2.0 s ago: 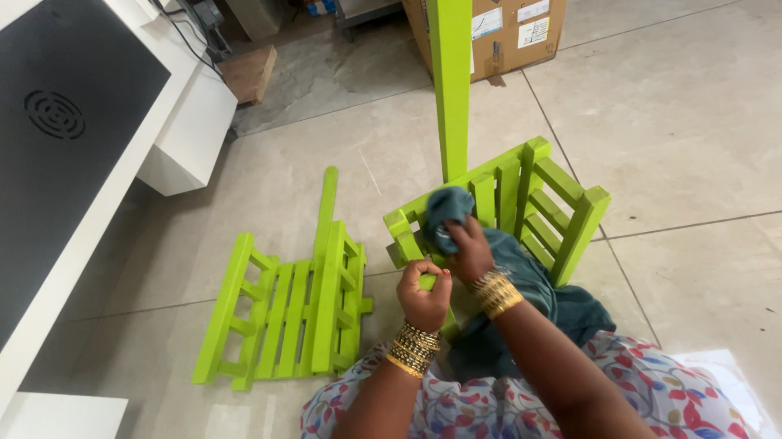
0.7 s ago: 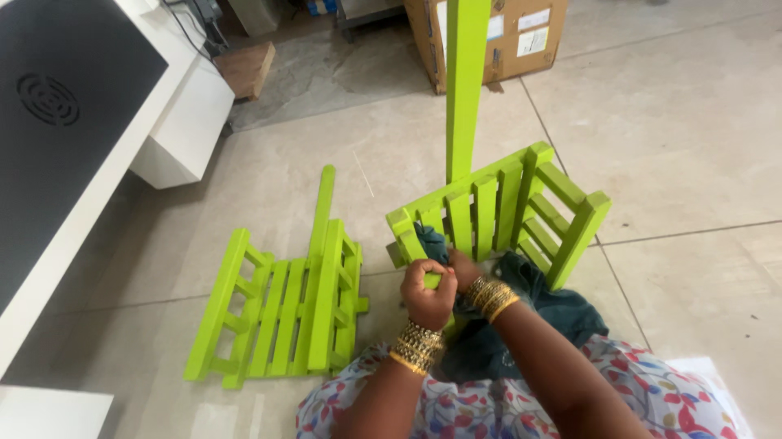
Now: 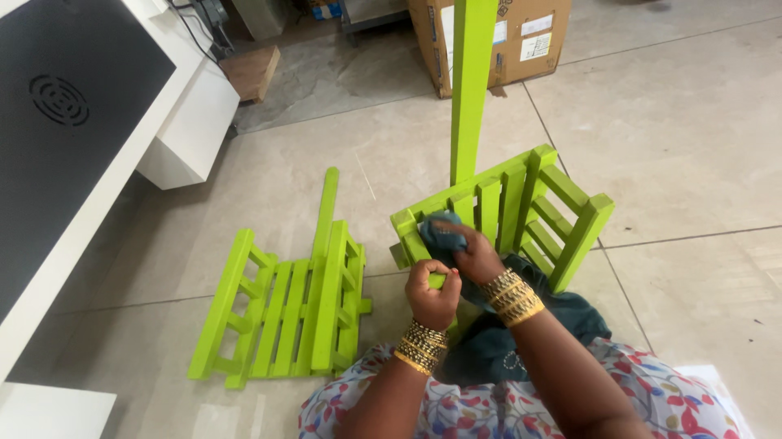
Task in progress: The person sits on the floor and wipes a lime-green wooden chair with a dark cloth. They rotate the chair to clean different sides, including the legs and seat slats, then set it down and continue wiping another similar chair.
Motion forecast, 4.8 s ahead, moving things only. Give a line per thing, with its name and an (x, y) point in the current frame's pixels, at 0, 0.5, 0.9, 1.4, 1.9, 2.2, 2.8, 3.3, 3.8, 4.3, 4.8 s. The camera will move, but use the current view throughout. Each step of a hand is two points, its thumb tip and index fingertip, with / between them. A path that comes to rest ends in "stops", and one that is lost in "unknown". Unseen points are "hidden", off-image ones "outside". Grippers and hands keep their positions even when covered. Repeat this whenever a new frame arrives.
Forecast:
right hand: (452, 254)/(433, 227) (466, 260)/(457, 234) (463, 260)/(460, 227) (492, 253)/(487, 236) (477, 227)/(477, 203) (472, 278)/(472, 258) (451, 263)/(455, 231) (476, 286)/(482, 281) (504, 240)/(503, 211) (531, 230)/(540, 218) (518, 243)/(523, 220)

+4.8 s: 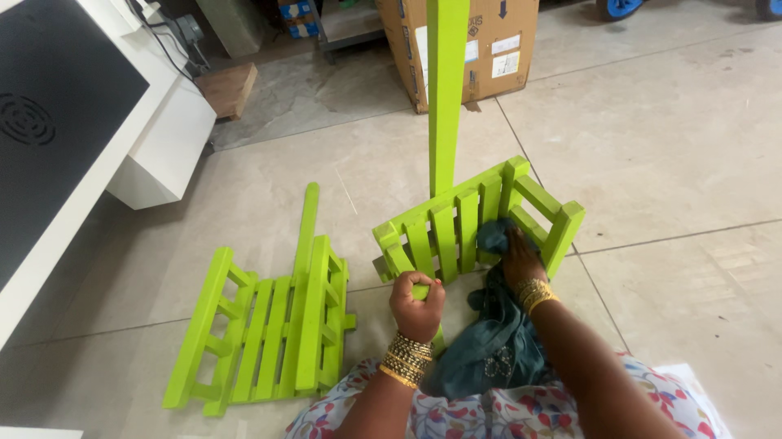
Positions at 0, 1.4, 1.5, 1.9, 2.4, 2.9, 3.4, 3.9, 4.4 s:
right hand: (498, 252)/(502, 230) (490, 251)/(483, 217) (481, 242)/(473, 205) (480, 289)/(467, 257) (437, 312)/(429, 300) (495, 256)/(494, 236) (502, 251)/(514, 230) (493, 264)/(503, 240) (493, 273)/(481, 266)

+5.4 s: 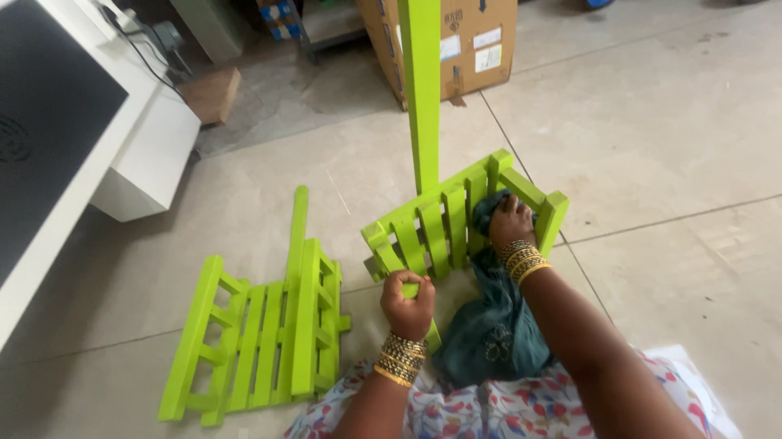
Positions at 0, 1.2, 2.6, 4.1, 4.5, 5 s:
dark teal cloth: (492, 311) (498, 313) (504, 305) (500, 293) (499, 326) (497, 315)
right hand: (494, 226)/(502, 212) (495, 228)/(509, 213) (497, 228)/(483, 210) (517, 203)/(499, 189) (522, 302)/(503, 290) (490, 245)/(494, 225)

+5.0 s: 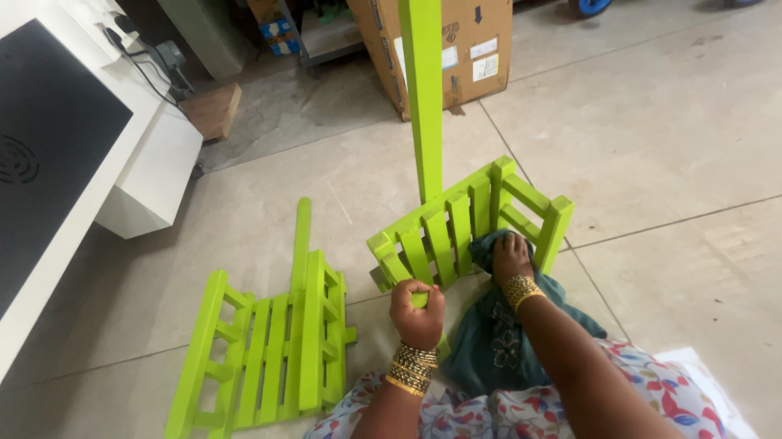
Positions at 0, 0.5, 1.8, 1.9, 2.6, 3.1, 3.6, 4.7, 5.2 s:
dark teal cloth: (503, 323) (497, 335) (512, 320) (505, 333) (511, 313) (477, 312) (483, 306) (500, 297) (490, 309)
left hand: (433, 285)/(424, 288) (429, 296)/(420, 299) (424, 290)/(416, 292) (425, 289)/(416, 291) (431, 284)/(423, 287) (440, 281)/(432, 286) (446, 281)/(438, 285) stops
right hand: (494, 252)/(497, 232) (489, 266)/(500, 243) (555, 248)/(566, 229) (544, 256)/(564, 238) (564, 238)/(568, 234) (424, 239)/(408, 222) (442, 223)/(431, 199) (475, 202)/(475, 184) (450, 219)/(445, 203)

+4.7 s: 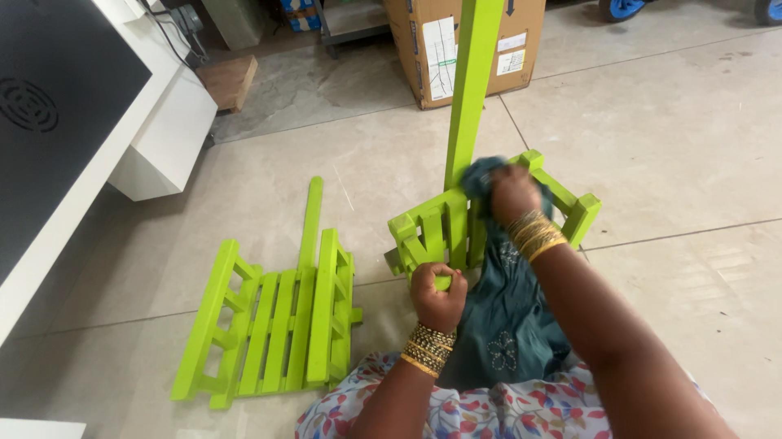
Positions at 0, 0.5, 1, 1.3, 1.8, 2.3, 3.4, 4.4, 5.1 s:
dark teal cloth: (503, 293) (493, 303) (480, 305) (479, 310) (481, 305) (475, 303) (483, 304) (502, 320) (545, 322)
left hand: (456, 270)/(449, 273) (458, 267)/(450, 273) (457, 270)/(449, 270) (459, 270)/(450, 273) (458, 267)/(450, 267) (454, 262)/(446, 263) (452, 259)/(409, 240) (414, 299)/(398, 276) (428, 281)/(386, 263)
right hand: (487, 197)/(490, 178) (462, 211)/(458, 195) (408, 209)/(401, 189) (419, 217)/(410, 199) (415, 220)/(403, 202) (416, 202)/(421, 192) (439, 224)/(446, 213) (459, 326)/(445, 311) (623, 278)/(629, 278)

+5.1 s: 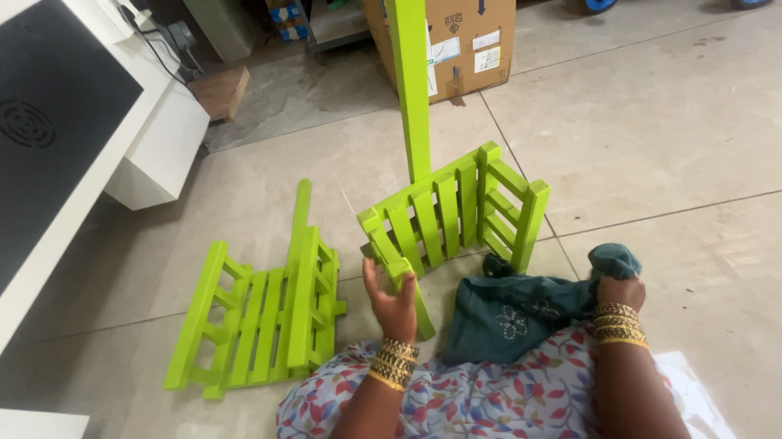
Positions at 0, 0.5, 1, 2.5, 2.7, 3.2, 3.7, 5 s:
lime-green slatted wooden chair with long post: (447, 211) (440, 210) (425, 205) (427, 228) stops
dark teal cloth: (532, 311) (500, 310) (480, 323) (452, 336) (446, 339) (461, 340) (445, 336) (483, 350)
left hand: (410, 273)/(370, 258) (391, 262)/(379, 246) (359, 207)/(316, 190) (434, 266)/(411, 260) (442, 265)/(420, 260) (443, 264)/(420, 262) (443, 266)/(420, 261) (451, 249)/(423, 226)
right hand: (604, 264)/(610, 264) (520, 256)/(529, 225) (475, 279)/(488, 257) (482, 291)/(481, 272) (459, 276)/(455, 257) (481, 301)/(484, 285) (451, 258)/(444, 238) (520, 318)/(521, 318)

